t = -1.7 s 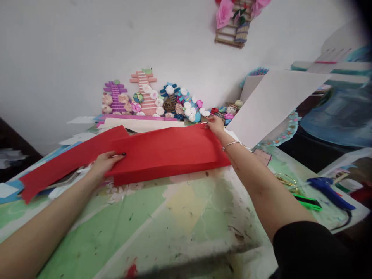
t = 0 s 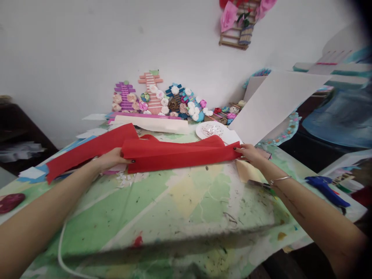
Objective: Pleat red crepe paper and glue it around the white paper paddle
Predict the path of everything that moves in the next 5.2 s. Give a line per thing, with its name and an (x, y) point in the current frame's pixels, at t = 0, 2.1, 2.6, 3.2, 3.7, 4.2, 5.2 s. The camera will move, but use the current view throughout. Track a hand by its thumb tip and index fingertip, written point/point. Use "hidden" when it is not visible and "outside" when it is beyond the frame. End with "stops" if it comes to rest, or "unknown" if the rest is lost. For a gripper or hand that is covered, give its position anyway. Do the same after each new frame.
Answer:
wide creased red crepe paper sheet: (181, 153) (181, 164) (182, 164) (182, 163) (182, 162) (183, 162) (179, 162)
left hand: (136, 162)/(137, 152) (131, 181)/(127, 169) (132, 183)/(124, 165) (105, 178)/(109, 169) (158, 194)/(166, 180) (150, 157)/(147, 153) (153, 144)/(149, 144)
right hand: (233, 150)/(233, 150) (242, 170)/(240, 168) (242, 170)/(242, 169) unknown

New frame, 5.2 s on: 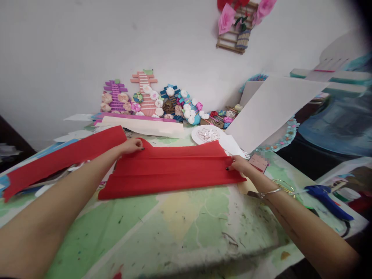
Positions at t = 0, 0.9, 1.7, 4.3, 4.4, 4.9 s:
left hand: (144, 149)/(140, 149) (134, 143)/(134, 137) (111, 184)/(104, 178) (110, 189)/(111, 175) (110, 188)/(110, 175) (111, 180)/(104, 172)

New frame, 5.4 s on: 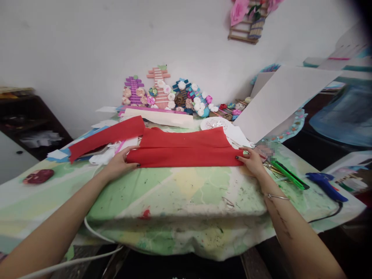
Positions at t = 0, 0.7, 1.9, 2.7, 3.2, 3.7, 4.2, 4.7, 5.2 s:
left hand: (141, 163)/(141, 148) (138, 162)/(137, 149) (133, 168)/(136, 156) (133, 170)/(137, 157) (133, 170)/(138, 157) (132, 170)/(137, 158) (130, 170)/(134, 172) (135, 178)/(141, 175) (154, 184)/(146, 170)
right hand: (236, 157)/(238, 150) (238, 161)/(241, 153) (240, 165)/(242, 158) (240, 166)/(242, 160) (240, 166)/(242, 160) (240, 166)/(245, 163) (244, 167)/(238, 168) (246, 173)/(236, 168) (238, 176)/(235, 173)

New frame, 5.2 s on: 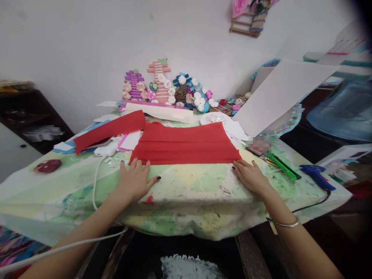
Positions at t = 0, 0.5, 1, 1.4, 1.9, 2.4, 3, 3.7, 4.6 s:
left hand: (157, 175)/(148, 161) (160, 176)/(156, 162) (165, 178)/(164, 163) (173, 182)/(168, 167) (182, 180)/(180, 161) (190, 180)/(185, 160) (193, 178)/(189, 164) (179, 178)/(175, 164) (143, 171)/(134, 167)
right hand: (235, 168)/(232, 165) (231, 168)/(227, 163) (229, 171)/(219, 162) (222, 167)/(219, 168) (216, 170)/(211, 164) (210, 170)/(204, 163) (195, 174)/(190, 164) (213, 171)/(210, 168) (241, 168)/(241, 169)

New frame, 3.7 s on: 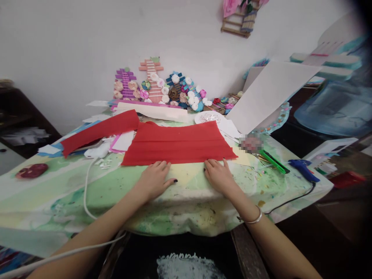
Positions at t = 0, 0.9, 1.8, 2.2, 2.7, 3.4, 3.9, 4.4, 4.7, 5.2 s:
left hand: (174, 178)/(170, 164) (138, 171)/(128, 168) (169, 171)/(173, 165) (169, 172)/(172, 166) (157, 175)/(160, 166) (136, 177)/(140, 167) (123, 178)/(128, 168) (117, 180)/(122, 168) (115, 181)/(121, 167) (128, 174)/(129, 163)
right hand: (207, 168)/(205, 166) (235, 164)/(235, 166) (179, 171)/(175, 164) (183, 171)/(181, 168) (196, 170)/(195, 169) (218, 169)/(215, 165) (230, 167)/(226, 163) (237, 167)/(234, 163) (240, 167)/(238, 165) (222, 162)/(217, 155)

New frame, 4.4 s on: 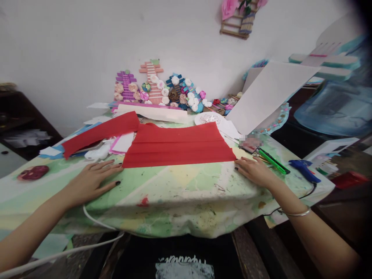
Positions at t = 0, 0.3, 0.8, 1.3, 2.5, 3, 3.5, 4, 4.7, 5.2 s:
green utility knife: (273, 161) (273, 161) (273, 161) (273, 161) (273, 161) (273, 161) (269, 156) (273, 155) (258, 155) (258, 156)
left hand: (117, 182)/(122, 169) (115, 183)/(121, 169) (128, 175)/(129, 164) (140, 175)/(144, 168) (117, 178)/(122, 170) (114, 178)/(121, 170) (125, 173)/(130, 158) (164, 154)/(166, 149) (201, 164)/(208, 157) (200, 161)/(206, 154)
right hand: (237, 168)/(234, 164) (240, 168)/(238, 166) (222, 163)/(217, 156) (193, 177)/(192, 165) (236, 172)/(230, 164) (242, 173)/(238, 167) (271, 161)/(273, 162) (276, 161)/(273, 158) (268, 161)/(261, 158) (268, 162)/(260, 158)

